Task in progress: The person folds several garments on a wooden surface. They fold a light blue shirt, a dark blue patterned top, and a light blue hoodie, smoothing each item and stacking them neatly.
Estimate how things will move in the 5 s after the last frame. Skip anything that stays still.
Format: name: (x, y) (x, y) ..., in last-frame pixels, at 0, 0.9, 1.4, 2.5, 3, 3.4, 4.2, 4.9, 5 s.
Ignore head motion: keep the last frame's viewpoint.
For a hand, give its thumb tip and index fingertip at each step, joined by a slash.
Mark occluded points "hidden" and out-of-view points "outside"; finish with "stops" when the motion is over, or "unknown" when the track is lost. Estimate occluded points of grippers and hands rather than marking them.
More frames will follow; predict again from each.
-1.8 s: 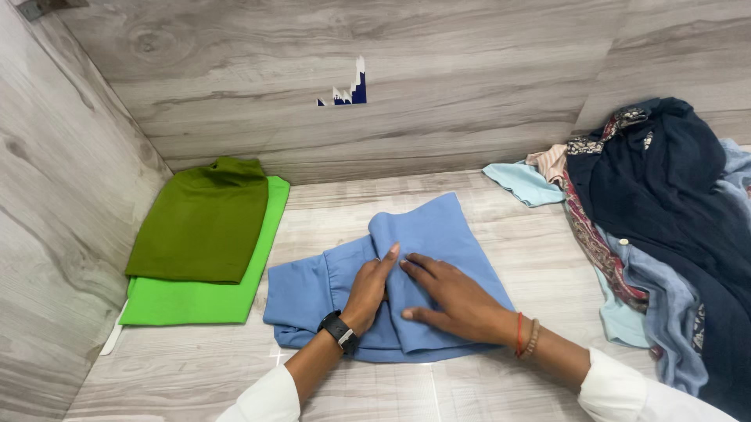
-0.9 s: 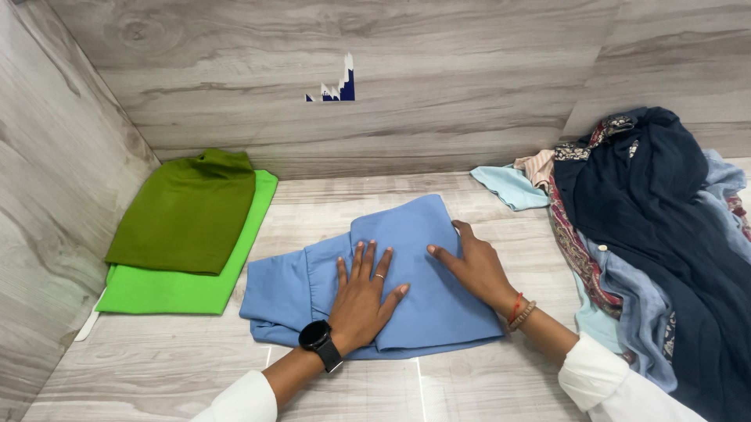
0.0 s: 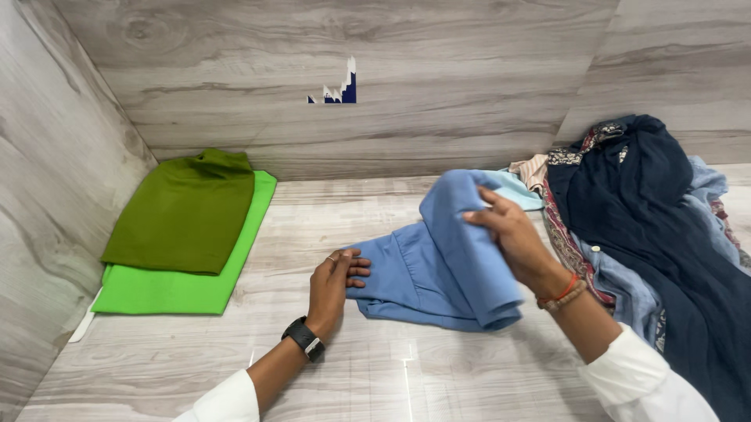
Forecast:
light blue garment: (444, 260) (391, 289) (387, 290) (181, 203) (176, 199) (197, 207) stops
left hand: (348, 249)/(362, 251) (355, 256)/(351, 248) (343, 240)/(358, 243) (209, 200)/(187, 181) (217, 210)/(196, 186) (249, 182)/(258, 176) (425, 155)/(435, 157) (509, 129)/(523, 128) (461, 92)/(483, 83)
right hand: (468, 218)/(462, 193) (418, 262)/(422, 264) (406, 270)/(407, 258) (215, 199)/(237, 175) (219, 219)/(216, 196) (259, 297)/(247, 289) (375, 260)/(388, 286) (445, 272)/(455, 287) (456, 258)/(475, 280)

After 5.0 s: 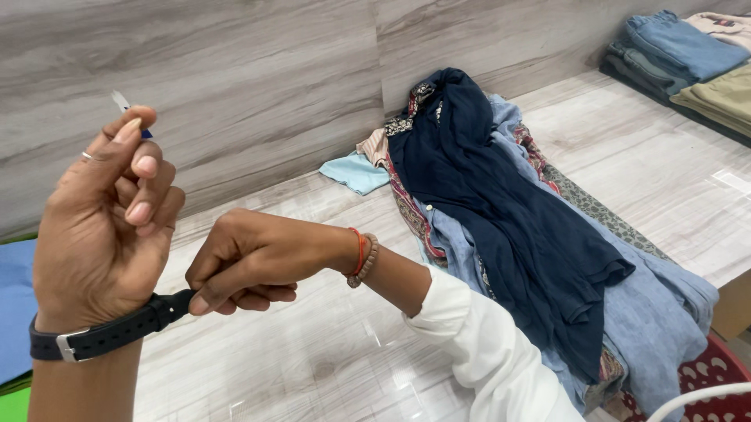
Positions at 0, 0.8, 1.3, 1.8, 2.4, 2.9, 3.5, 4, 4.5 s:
navy top with patterned trim: (507, 213) (507, 213) (507, 213) (469, 185) (431, 196) (237, 320) (111, 387) (131, 338) (111, 315)
left hand: (117, 143)/(136, 126) (227, 189)/(244, 185) (193, 220)/(212, 223) (227, 250)/(215, 241) (253, 262)/(247, 263) (186, 247)/(186, 196) (99, 231)/(113, 202) outside outside
right hand: (201, 305)/(240, 314) (366, 126)/(381, 121) (437, 125)/(451, 126) (425, 144)/(452, 123) (392, 70)/(398, 57) (202, 250)/(165, 230) (196, 293)/(191, 248) (275, 226)/(269, 210) (341, 113)/(351, 107)

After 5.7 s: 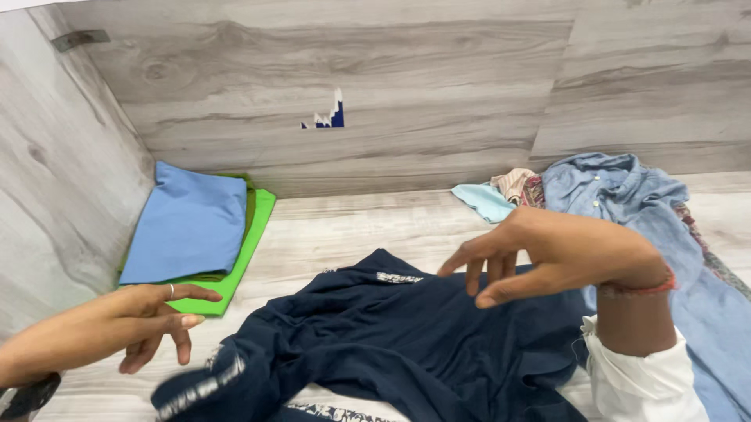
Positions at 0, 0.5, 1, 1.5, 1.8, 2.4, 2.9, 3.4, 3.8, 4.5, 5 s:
navy top with patterned trim: (422, 346) (413, 342) (453, 328) (459, 322) (417, 338) (429, 329) (426, 307) (437, 290) (351, 266) (367, 289) (377, 290)
left hand: (187, 295)/(204, 290) (363, 275)/(364, 253) (378, 284)/(375, 263) (386, 284)/(376, 258) (381, 279)/(376, 259) (377, 281)/(374, 265) (375, 269)/(378, 259) (375, 263)/(371, 253) (300, 247)/(303, 207) (337, 276)/(336, 252) (364, 257)/(359, 221)
right hand: (476, 301)/(443, 272) (391, 279)/(388, 253) (353, 310)/(362, 279) (329, 342)/(339, 310) (390, 278)/(394, 254) (438, 248)/(443, 243) (456, 200)/(453, 183) (514, 159)/(518, 136) (298, 171)/(281, 138) (362, 247)/(366, 241) (347, 248)/(352, 236)

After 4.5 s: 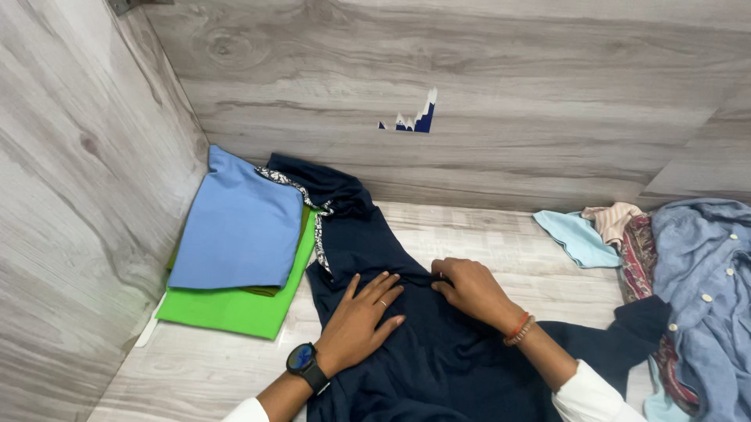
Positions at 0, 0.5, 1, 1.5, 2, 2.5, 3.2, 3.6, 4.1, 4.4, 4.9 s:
navy top with patterned trim: (434, 340) (473, 374) (499, 367) (495, 386) outside (499, 340) (459, 306) (453, 308) (450, 290) (448, 303) (451, 308)
left hand: (400, 320)/(399, 287) (454, 321)/(448, 269) (433, 305)/(427, 286) (220, 374)/(213, 334) (160, 310)/(147, 269) unknown
right hand: (432, 285)/(436, 277) (441, 314)/(445, 294) (541, 283)/(520, 262) (691, 279)/(670, 232) outside outside (494, 284)/(507, 244) (505, 266)/(515, 235) (505, 266)/(514, 235) (509, 269)/(519, 239) (514, 265)/(526, 238)

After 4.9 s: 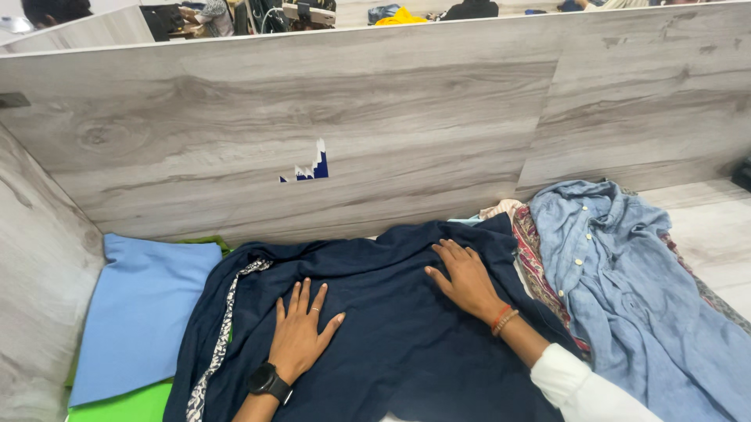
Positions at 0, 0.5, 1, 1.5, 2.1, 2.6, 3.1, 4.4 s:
navy top with patterned trim: (381, 328) (379, 321) (374, 320) (372, 317) (380, 348) (399, 333) (395, 326) (379, 310)
left hand: (341, 317)/(321, 285) (341, 316)/(322, 285) (316, 401)/(293, 344) outside outside (221, 327)/(199, 322) (219, 311)/(228, 298) (300, 331)/(285, 297)
right hand: (425, 274)/(431, 248) (378, 342)/(372, 300) (384, 331)/(377, 293) (375, 351)/(358, 315) outside outside/(291, 404) (263, 279)/(261, 267) (412, 264)/(414, 238)

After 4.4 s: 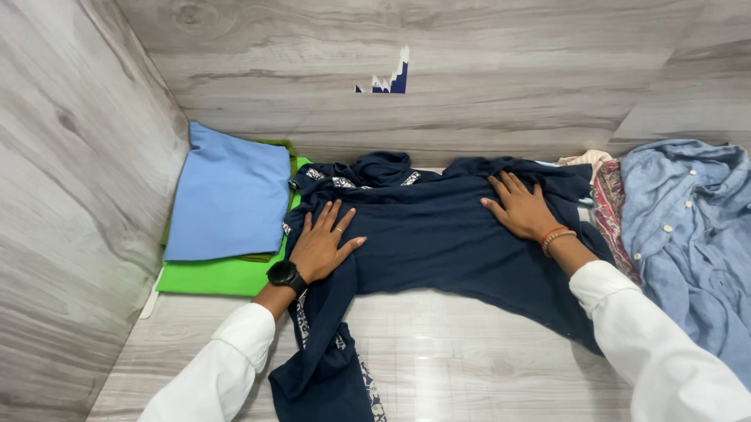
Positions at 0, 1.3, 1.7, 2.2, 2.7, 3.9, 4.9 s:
navy top with patterned trim: (440, 240) (437, 238) (433, 244) (438, 252) (446, 260) (449, 231) (453, 229)
left hand: (362, 242)/(352, 209) (226, 220)/(222, 225) (311, 290)/(320, 256) (288, 319)/(314, 294) (293, 346)/(308, 320) (259, 317)/(246, 321) (270, 243)/(259, 253)

